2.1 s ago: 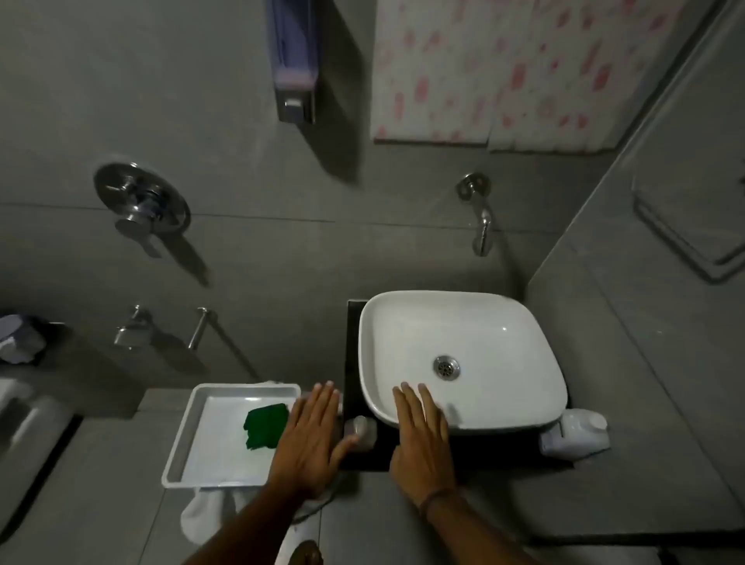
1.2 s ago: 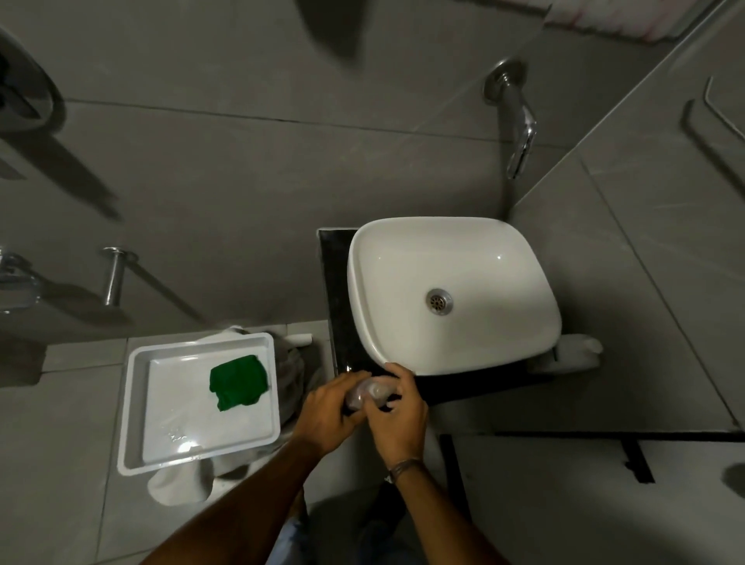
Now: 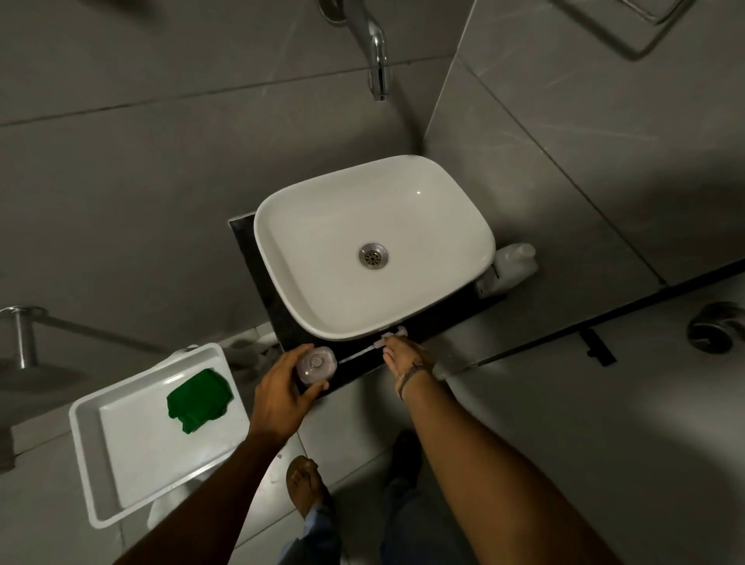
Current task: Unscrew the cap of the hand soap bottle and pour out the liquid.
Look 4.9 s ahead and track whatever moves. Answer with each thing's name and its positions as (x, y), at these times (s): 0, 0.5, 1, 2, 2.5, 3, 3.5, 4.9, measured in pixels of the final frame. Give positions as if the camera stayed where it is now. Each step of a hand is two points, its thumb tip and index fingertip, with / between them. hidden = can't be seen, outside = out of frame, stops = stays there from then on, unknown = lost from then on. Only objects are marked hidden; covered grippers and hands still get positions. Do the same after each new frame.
white hand soap refill bottle: (509, 269) (509, 269) (509, 269) (521, 263) (552, 258) (551, 258) (539, 261) (472, 327)
small white bottle cap: (526, 252) (526, 252) (526, 252) (528, 250) (598, 229) (587, 228) (568, 230) (478, 289)
left hand: (327, 385)/(310, 348) (327, 386)/(311, 347) (330, 391)/(302, 341) (535, 275)/(508, 246) (593, 271)/(557, 233) (611, 275)/(571, 215) (593, 282)/(550, 223) (503, 338)/(479, 298)
right hand: (384, 343)/(385, 341) (378, 336)/(387, 346) (380, 335)/(392, 345) (553, 267)/(562, 257) (588, 217)/(602, 225) (592, 240)/(581, 210) (566, 245)/(553, 216) (494, 298)/(500, 281)

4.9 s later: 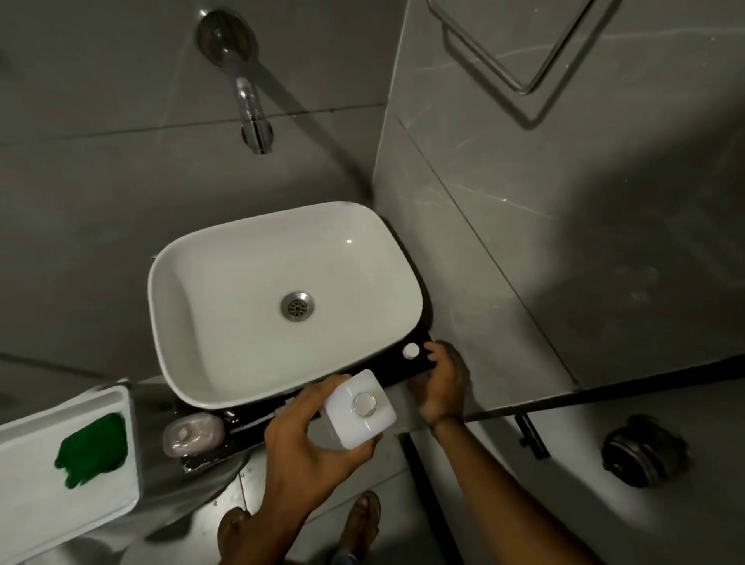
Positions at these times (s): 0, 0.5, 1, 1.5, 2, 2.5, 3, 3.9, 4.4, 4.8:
clear pink soap dispenser bottle: (194, 435) (194, 435) (195, 433) outside outside outside outside outside outside outside
white hand soap refill bottle: (359, 411) (308, 419) (233, 429) (15, 320) outside outside outside outside outside outside
left hand: (375, 436)/(353, 383) (332, 498)/(267, 380) (196, 469)/(177, 412) outside outside outside outside outside outside outside
right hand: (411, 369)/(424, 349) (281, 441)/(321, 387) (186, 467)/(241, 396) outside unknown

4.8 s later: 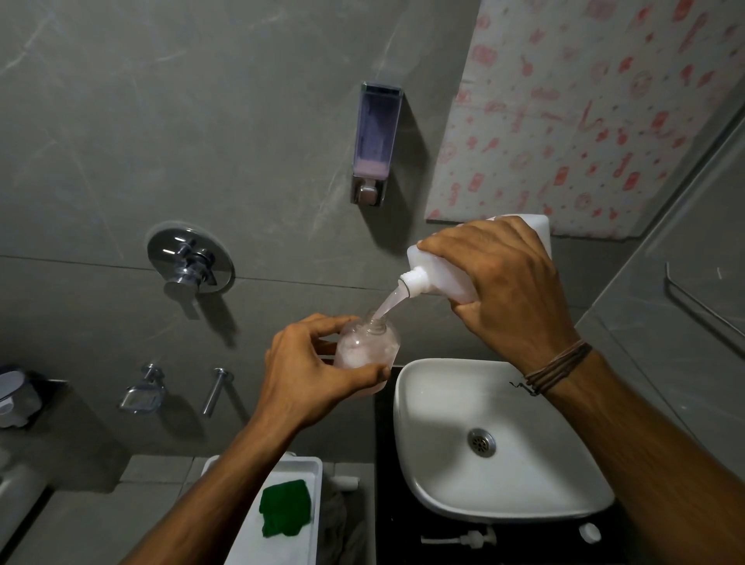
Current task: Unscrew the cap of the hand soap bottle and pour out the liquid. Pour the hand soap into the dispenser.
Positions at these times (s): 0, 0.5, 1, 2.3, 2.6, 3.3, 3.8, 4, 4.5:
clear pink soap dispenser bottle: (367, 352) (372, 352) (375, 352) (427, 510) (444, 520) (448, 507) (404, 511) (393, 504) (389, 474)
dispenser pump with tube: (470, 539) (470, 539) (470, 539) (470, 539) (470, 539) (470, 539) (480, 535) (474, 539) (496, 415)
white hand soap refill bottle: (461, 268) (466, 267) (468, 268) (589, 550) (597, 538) (590, 537) (584, 540) stops
left hand: (389, 372)/(363, 322) (392, 370)/(368, 322) (395, 372)/(373, 322) outside/(439, 503) outside/(459, 519) outside/(459, 496) (414, 554)/(409, 492) (404, 540)/(396, 483) (404, 505)/(393, 451)
right hand: (449, 286)/(439, 238) (455, 284)/(440, 240) (454, 286)/(442, 241) (562, 554)/(601, 541) (571, 542)/(610, 539) (556, 542)/(621, 545) (465, 525)/(470, 546) (467, 532)/(470, 538) (489, 417)/(495, 398)

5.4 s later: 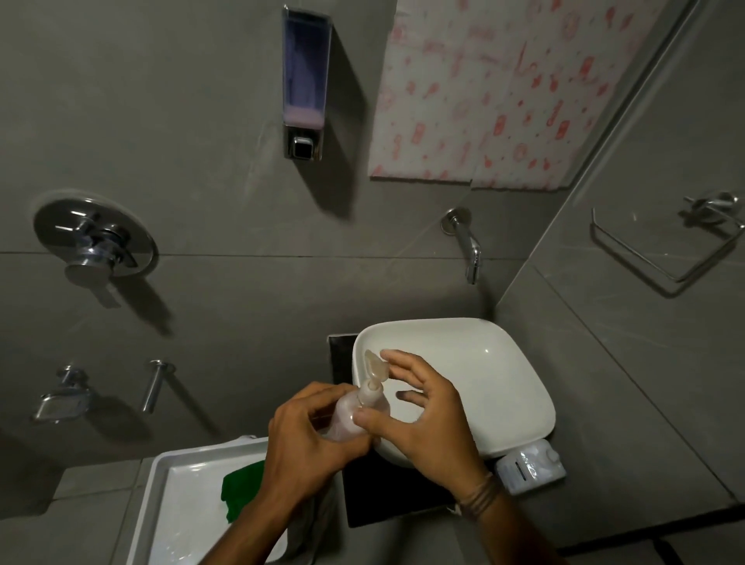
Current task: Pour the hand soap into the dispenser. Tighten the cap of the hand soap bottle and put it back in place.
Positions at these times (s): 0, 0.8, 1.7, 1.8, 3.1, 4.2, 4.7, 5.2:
clear pink soap dispenser bottle: (355, 415) (356, 417) (365, 425) (367, 426) (375, 493) (374, 483) stops
dispenser pump with tube: (374, 377) (382, 388) (398, 406) (398, 404) (386, 482) (377, 483) stops
left hand: (374, 431)/(360, 388) (381, 437)/(364, 388) (388, 450)/(373, 398) (390, 451)/(375, 397) (394, 512)/(381, 463) outside/(369, 533) (562, 503)/(541, 444) (556, 490)/(532, 449)
right hand: (354, 411)/(375, 358) (361, 410)/(393, 341) (363, 426)/(395, 344) (369, 428)/(393, 346) (394, 519)/(388, 468) (441, 546)/(434, 512) (567, 496)/(570, 480) (545, 454)/(543, 453)

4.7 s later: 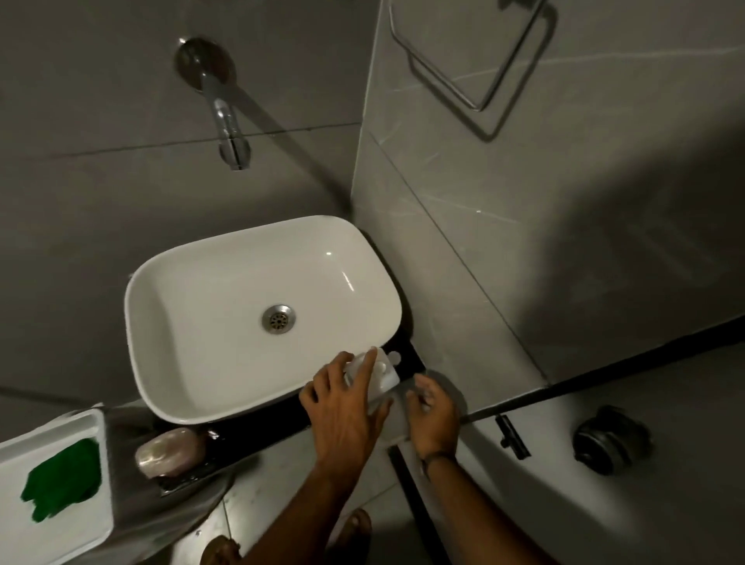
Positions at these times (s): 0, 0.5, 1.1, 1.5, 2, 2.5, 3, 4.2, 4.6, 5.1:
white hand soap refill bottle: (372, 374) (378, 370) (357, 364) (279, 362) (197, 374) (180, 366) (196, 356) outside outside outside
small white bottle cap: (393, 358) (399, 357) (412, 326) (194, 370) outside outside outside outside outside outside
left hand: (392, 413)/(369, 357) (392, 398)/(366, 361) (383, 391)/(348, 329) (307, 398)/(259, 323) (220, 422)/(151, 323) (190, 416)/(124, 312) (200, 407)/(137, 309) outside outside outside
right hand: (410, 397)/(416, 379) (398, 355)/(399, 354) (403, 345)/(393, 305) (274, 345)/(222, 322) (123, 405)/(39, 349) (55, 406)/(35, 321) (43, 382)/(98, 306) outside outside outside

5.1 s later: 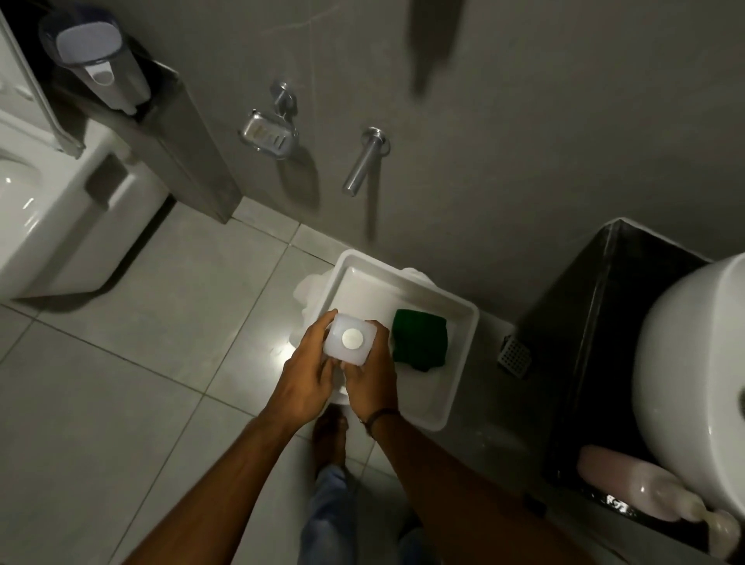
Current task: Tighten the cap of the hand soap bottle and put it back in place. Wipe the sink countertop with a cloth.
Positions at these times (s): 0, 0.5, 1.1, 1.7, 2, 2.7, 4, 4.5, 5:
green cloth: (419, 339) (416, 337) (421, 336) (653, 546) outside outside (699, 531) (718, 552) outside
left hand: (342, 356)/(329, 317) (397, 453)/(400, 386) (395, 447)/(391, 389) unknown
right hand: (334, 351)/(357, 322) (411, 376)/(425, 321) (420, 355)/(418, 319) unknown

